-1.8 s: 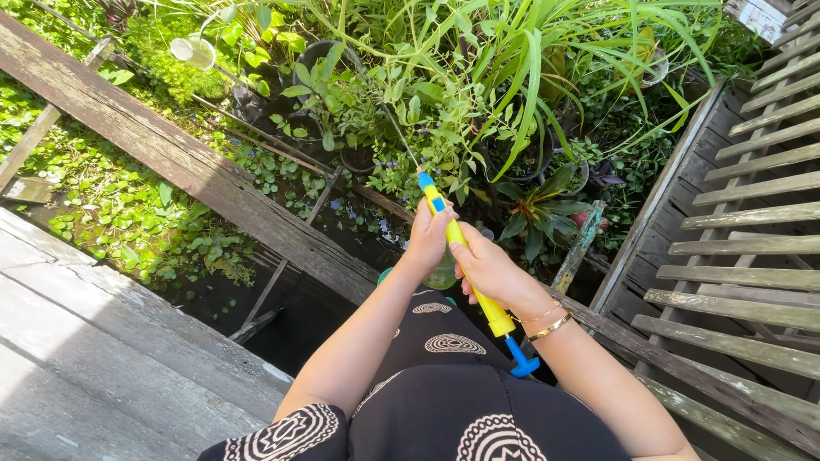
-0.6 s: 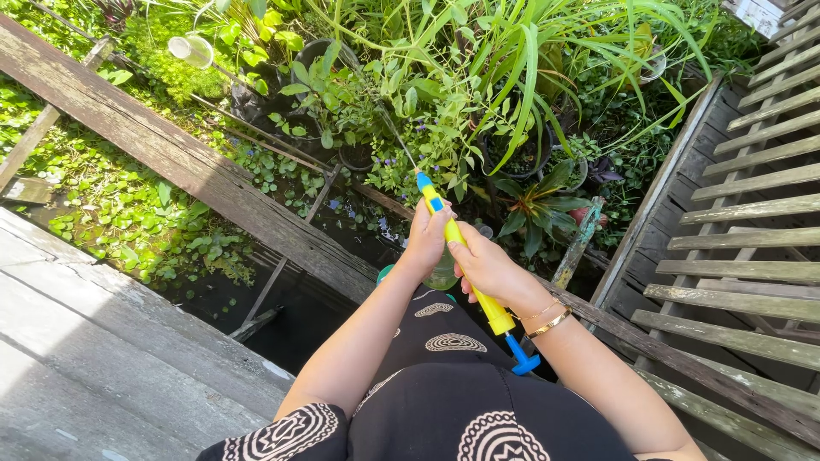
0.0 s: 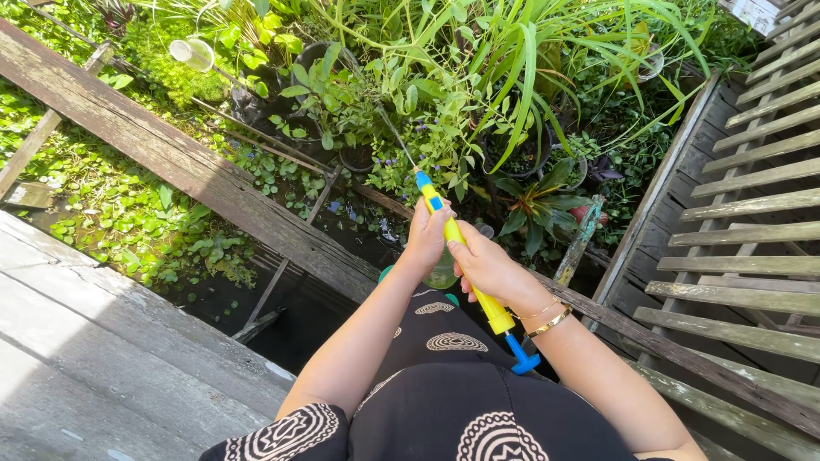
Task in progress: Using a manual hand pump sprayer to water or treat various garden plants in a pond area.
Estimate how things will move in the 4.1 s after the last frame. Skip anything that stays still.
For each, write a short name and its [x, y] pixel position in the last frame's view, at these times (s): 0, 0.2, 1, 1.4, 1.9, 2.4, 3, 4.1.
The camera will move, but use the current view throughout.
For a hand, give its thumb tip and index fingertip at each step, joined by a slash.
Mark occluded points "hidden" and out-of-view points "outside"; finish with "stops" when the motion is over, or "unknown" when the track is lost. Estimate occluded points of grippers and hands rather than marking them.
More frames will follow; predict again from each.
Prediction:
yellow and blue hand pump sprayer with bottle: [468, 259] [468, 258] [471, 260] [472, 266] [472, 277] stops
left hand: [447, 208]/[447, 204] [448, 208]/[449, 204] [450, 209]/[451, 205] [450, 216]/[451, 211] [450, 227]/[450, 223] stops
right hand: [453, 243]/[451, 224] [454, 244]/[453, 225] [456, 244]/[454, 226] [456, 251]/[456, 234] [457, 262]/[455, 245] stops

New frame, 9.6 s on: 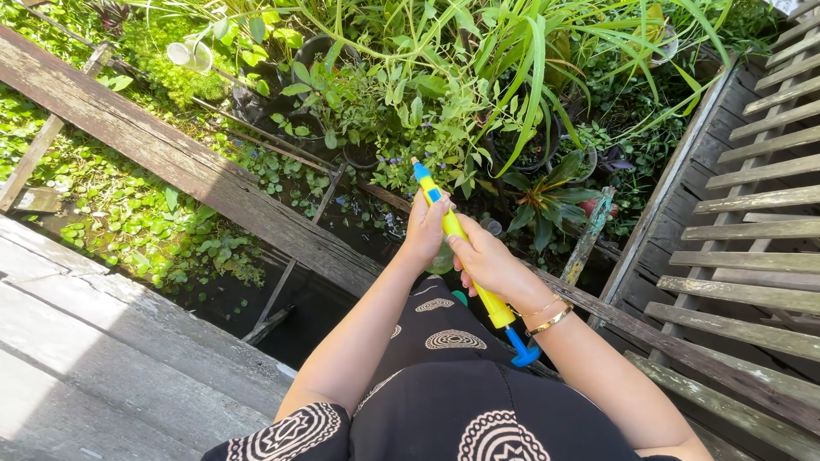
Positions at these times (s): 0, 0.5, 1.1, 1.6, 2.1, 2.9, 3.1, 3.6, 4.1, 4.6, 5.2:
yellow and blue hand pump sprayer with bottle: [466, 250] [470, 254] [445, 237] [451, 222] [597, 242] [717, 285] [716, 280] [747, 300] [776, 326] [769, 321] [765, 310]
left hand: [445, 198]/[447, 195] [454, 215]/[454, 210] [401, 205]/[399, 204] [399, 191]/[396, 190] [565, 202]/[554, 196] [683, 227]/[673, 222] [676, 222]/[667, 219] [716, 249]/[702, 244] [727, 276]/[711, 269] [728, 267]/[713, 263] [734, 261]/[716, 255]
right hand: [452, 238]/[450, 218] [464, 255]/[457, 228] [549, 266]/[533, 265] [603, 229]/[581, 244] [753, 296]/[725, 301] outside outside outside outside outside outside

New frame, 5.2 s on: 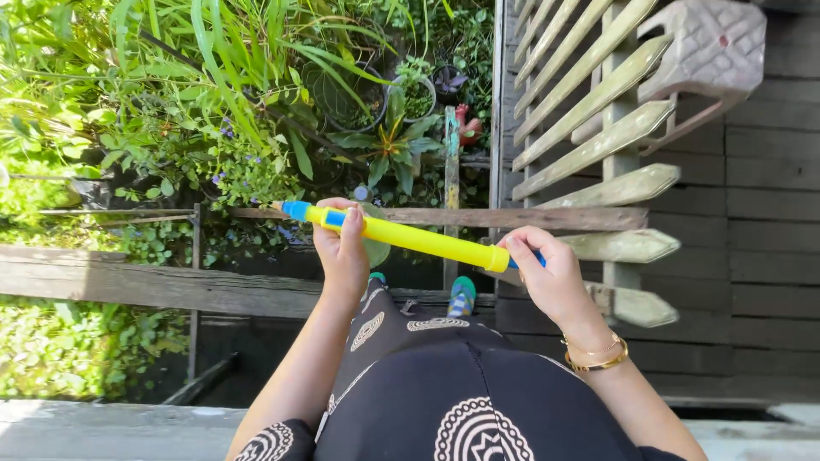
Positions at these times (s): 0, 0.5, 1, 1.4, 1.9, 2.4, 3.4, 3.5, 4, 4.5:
yellow and blue hand pump sprayer with bottle: [405, 236] [420, 244] [427, 251] [423, 245] [433, 247] [438, 248] [454, 239] stops
left hand: [349, 208]/[349, 205] [358, 228]/[356, 224] [368, 232]/[367, 228] [365, 223]/[365, 219] [373, 224]/[371, 221] [374, 231]/[372, 228] [396, 221]/[393, 218] [391, 222]/[388, 219] [397, 222]/[393, 221] [398, 218]/[393, 216]
right hand: [512, 240]/[501, 247] [577, 224]/[561, 230] [580, 239]/[562, 245] [571, 244]/[553, 246] [573, 245]/[559, 245] [577, 230]/[558, 224] [568, 226]/[551, 220] [594, 214]/[577, 210] [595, 222]/[578, 211] [591, 222]/[572, 220]

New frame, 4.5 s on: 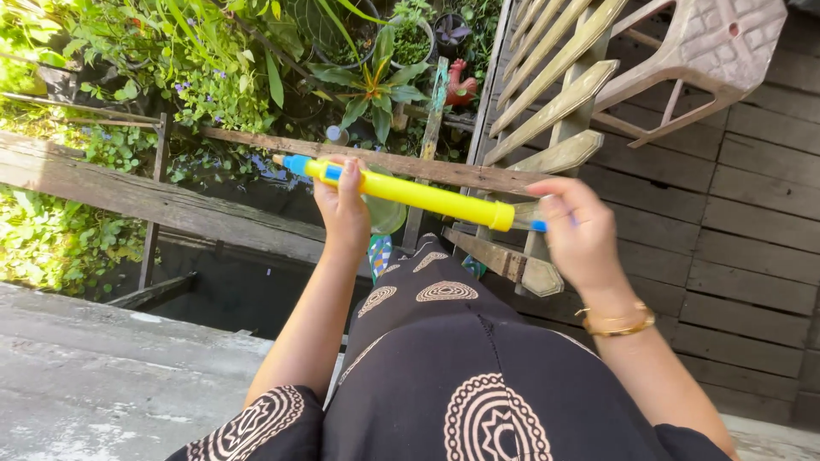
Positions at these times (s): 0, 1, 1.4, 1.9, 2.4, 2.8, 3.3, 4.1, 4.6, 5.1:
yellow and blue hand pump sprayer with bottle: [407, 192] [435, 201] [431, 199] [417, 203] [406, 206] [401, 207] stops
left hand: [351, 161]/[348, 159] [404, 152]/[400, 148] [392, 150]/[400, 149] [379, 156]/[386, 156] [367, 164]/[376, 162] [361, 168]/[368, 167] stops
right hand: [548, 199]/[529, 195] [432, 191]/[413, 166] [410, 180]/[399, 149] [391, 187]/[379, 164] [374, 189]/[362, 168] [368, 190]/[356, 168] stops

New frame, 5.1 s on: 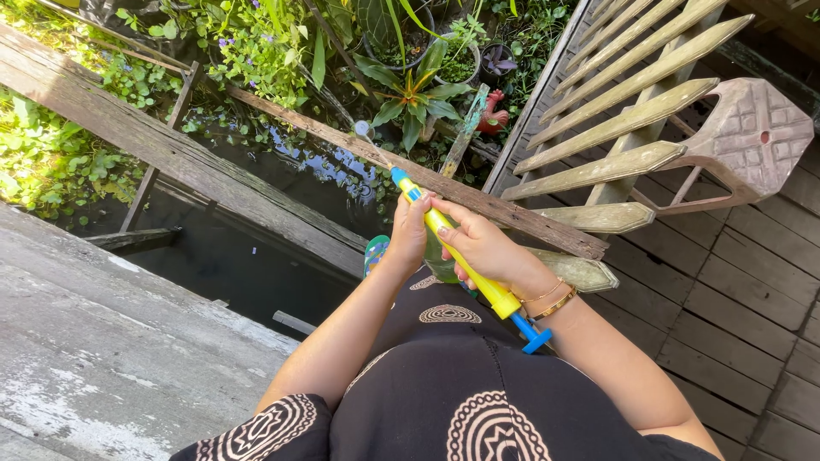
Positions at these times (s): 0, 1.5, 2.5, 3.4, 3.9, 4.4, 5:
yellow and blue hand pump sprayer with bottle: [456, 246] [457, 248] [452, 253] [453, 261] [459, 260] [457, 258] [451, 262]
left hand: [426, 197]/[431, 195] [428, 201]/[433, 199] [424, 207]/[429, 205] [426, 214]/[431, 211] [433, 212]/[438, 211] [431, 209]/[436, 209] [424, 213]/[429, 212]
right hand: [440, 230]/[429, 203] [443, 233]/[432, 204] [436, 240]/[425, 212] [436, 247]/[426, 221] [445, 246]/[434, 218] [440, 243]/[431, 219] [435, 246]/[424, 220]

